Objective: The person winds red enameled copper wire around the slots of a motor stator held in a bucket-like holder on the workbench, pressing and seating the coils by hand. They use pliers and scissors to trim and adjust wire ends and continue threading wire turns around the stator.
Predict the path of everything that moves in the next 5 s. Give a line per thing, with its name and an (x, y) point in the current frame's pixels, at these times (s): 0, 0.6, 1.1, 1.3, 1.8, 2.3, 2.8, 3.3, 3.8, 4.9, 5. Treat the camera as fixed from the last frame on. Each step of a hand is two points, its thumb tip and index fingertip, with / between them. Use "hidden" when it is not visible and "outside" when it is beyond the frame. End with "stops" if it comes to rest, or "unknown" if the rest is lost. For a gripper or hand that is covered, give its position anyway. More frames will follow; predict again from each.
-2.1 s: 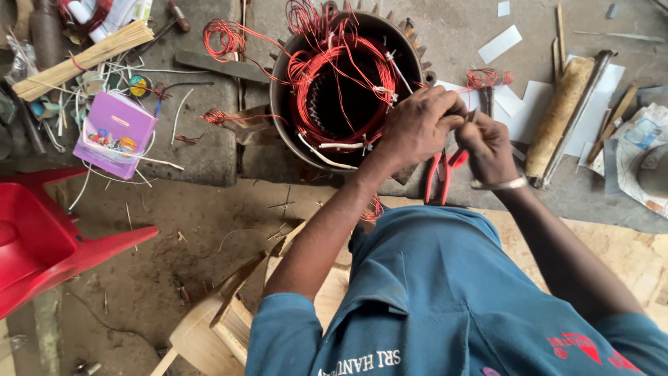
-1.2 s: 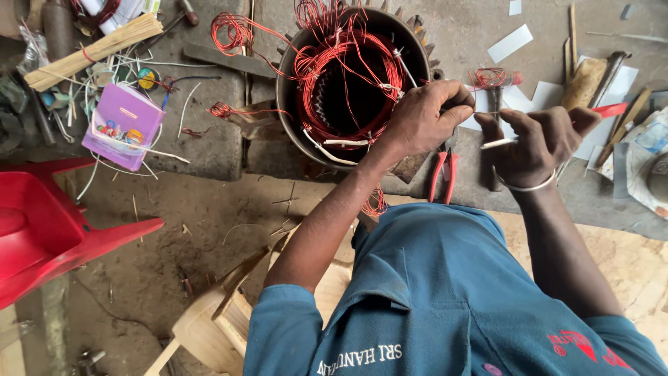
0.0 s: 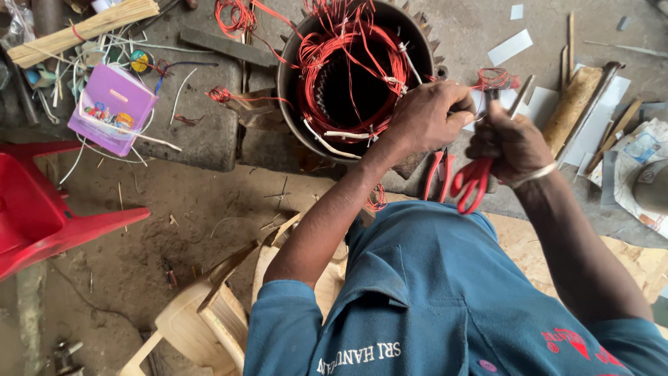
red-handled scissors: (485, 159) (523, 103) (565, 42) (615, 91) (541, 155) hidden hidden hidden (581, 52) (490, 178) (531, 165)
right hand: (500, 103)/(491, 121) (512, 135)/(530, 124) (493, 133)/(521, 92) (515, 148)/(547, 109) (478, 160)/(523, 125) (477, 157)/(482, 111) (481, 164)/(478, 152) (491, 122)/(490, 115) (487, 138)/(517, 105) (512, 106)/(502, 143) (546, 103)/(524, 131)

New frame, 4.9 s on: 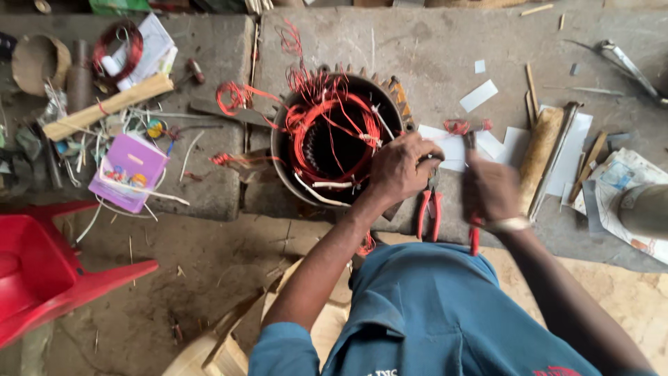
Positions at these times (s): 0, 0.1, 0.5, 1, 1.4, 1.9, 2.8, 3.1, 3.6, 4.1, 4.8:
red-handled scissors: (475, 214) (509, 200) (503, 170) (549, 164) (536, 160) (519, 155) (486, 181) (478, 220) (506, 232) (455, 224) (464, 223)
right hand: (484, 148)/(482, 181) (512, 144)/(499, 170) (496, 149)/(495, 158) (483, 169)/(492, 152) (451, 196)/(453, 186) (462, 178)/(458, 162) (484, 179)/(484, 167) (481, 180)/(478, 158) (503, 168)/(500, 177) (477, 170)/(471, 167) (465, 180)/(464, 170)

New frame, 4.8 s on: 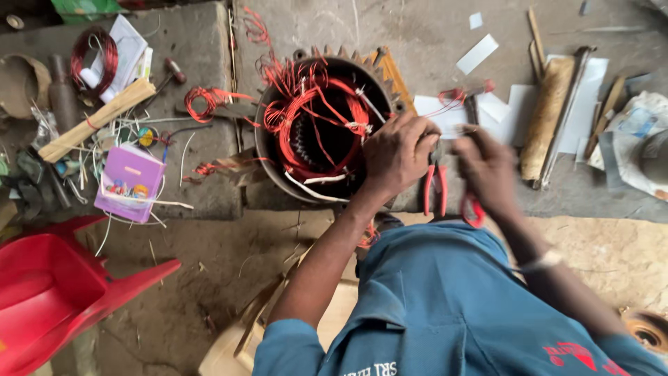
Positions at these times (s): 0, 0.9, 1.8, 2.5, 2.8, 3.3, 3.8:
red-handled scissors: (473, 193) (584, 78) (473, 200) (543, 83) (482, 176) (463, 190) (501, 114)
right hand: (470, 147)/(469, 137) (489, 158)/(477, 143) (487, 137)/(481, 142) (496, 145)/(460, 146) (465, 164)/(455, 130) (448, 149)/(447, 141) (452, 153)/(459, 135)

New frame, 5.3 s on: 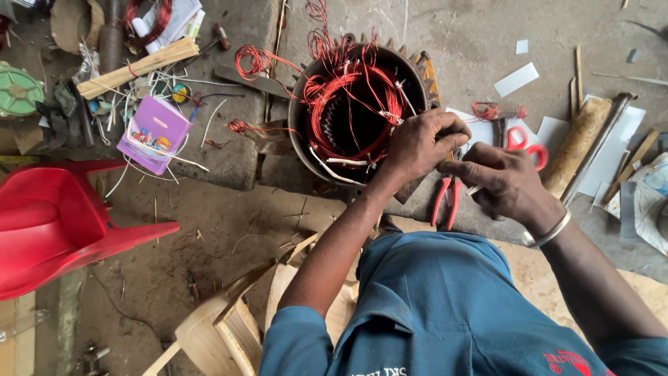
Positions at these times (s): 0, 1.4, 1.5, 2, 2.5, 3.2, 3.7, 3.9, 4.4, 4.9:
red-handled scissors: (511, 157) (489, 138) (512, 150) (577, 73) (607, 162) (498, 198) (500, 195) (501, 188) (548, 156) (537, 169)
right hand: (480, 187)/(444, 172) (485, 146)/(489, 148) (479, 147)/(491, 155) (497, 150)/(499, 121) (532, 181)/(525, 143) (508, 158)/(509, 153) (503, 135)/(477, 151) (472, 166)/(474, 150) (472, 141)/(477, 129) (492, 143)/(497, 142)

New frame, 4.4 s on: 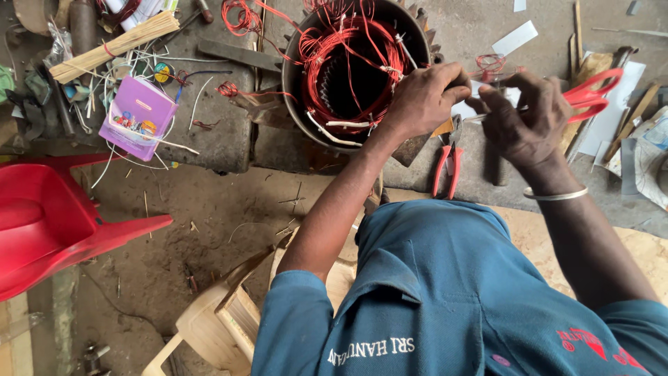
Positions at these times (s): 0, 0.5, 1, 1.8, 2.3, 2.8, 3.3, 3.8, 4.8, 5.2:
red-handled scissors: (558, 104) (546, 122) (558, 155) (480, 162) (476, 150) stops
long white-sleeved copper wire lead: (410, 59) (416, 56) (430, 67) (407, 61) (422, 80) (425, 108) (421, 117) (409, 115) stops
short white-sleeved copper wire lead: (348, 124) (348, 124) (348, 124) (348, 124) (332, 123) (348, 133) (365, 143) (381, 154) hidden hidden
left hand: (469, 90)/(461, 85) (479, 87)/(471, 83) (497, 115)/(483, 94) (471, 92)/(453, 80) (374, 143)/(377, 139) (407, 146)/(413, 137) (414, 161)/(419, 154) (406, 155)/(408, 152) (414, 145)/(415, 145) (409, 151)/(412, 147)
right hand: (476, 100)/(482, 84) (496, 101)/(501, 99) (497, 117)/(532, 140) (468, 138)/(475, 125) (465, 98)/(468, 91) (457, 149)/(458, 141) (439, 169)/(441, 167) (404, 167)/(405, 166) (427, 141)/(417, 157) (426, 145)/(410, 163)

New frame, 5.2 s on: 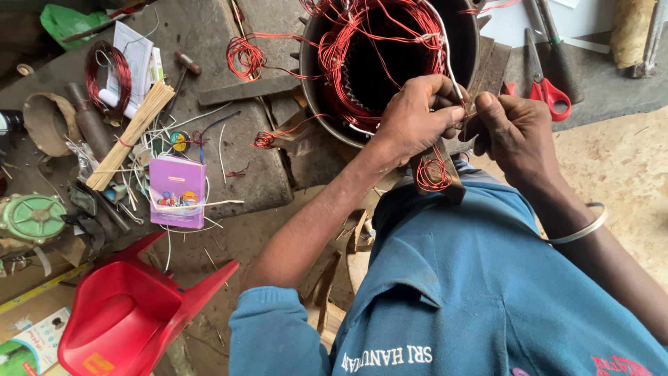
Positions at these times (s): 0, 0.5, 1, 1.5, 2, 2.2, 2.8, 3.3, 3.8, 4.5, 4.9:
red-handled pliers: (508, 89) (508, 89) (508, 89) (508, 89) (508, 89) (508, 89) (508, 89) (565, 74) (560, 128) (532, 143) (544, 159)
long white-sleeved copper wire lead: (451, 71) (443, 69) (445, 67) (452, 65) (451, 65) (449, 63) (438, 64) (442, 67) (443, 76) (439, 73) (436, 75)
short white-sleeved copper wire lead: hidden hidden hidden hidden hidden hidden (448, 116) (376, 125) (379, 128) (377, 124) (374, 124)
left hand: (462, 110)/(464, 104) (462, 105)/(460, 107) (463, 103)/(459, 106) (468, 101)/(462, 98) (467, 103)/(464, 101) (465, 101)/(464, 99) (455, 105)/(456, 106) (462, 104)/(452, 117) (468, 112)/(452, 115) (463, 108)/(447, 115) (458, 109)/(446, 115)
right hand: (483, 97)/(469, 122) (476, 91)/(465, 118) (477, 129)/(479, 110) (501, 117)/(509, 100) (495, 122)/(506, 114) (482, 122)/(500, 105) (485, 137)/(507, 108) (545, 94)/(552, 91) (584, 168)/(584, 133) (544, 180)/(551, 165) (534, 203)/(541, 169)

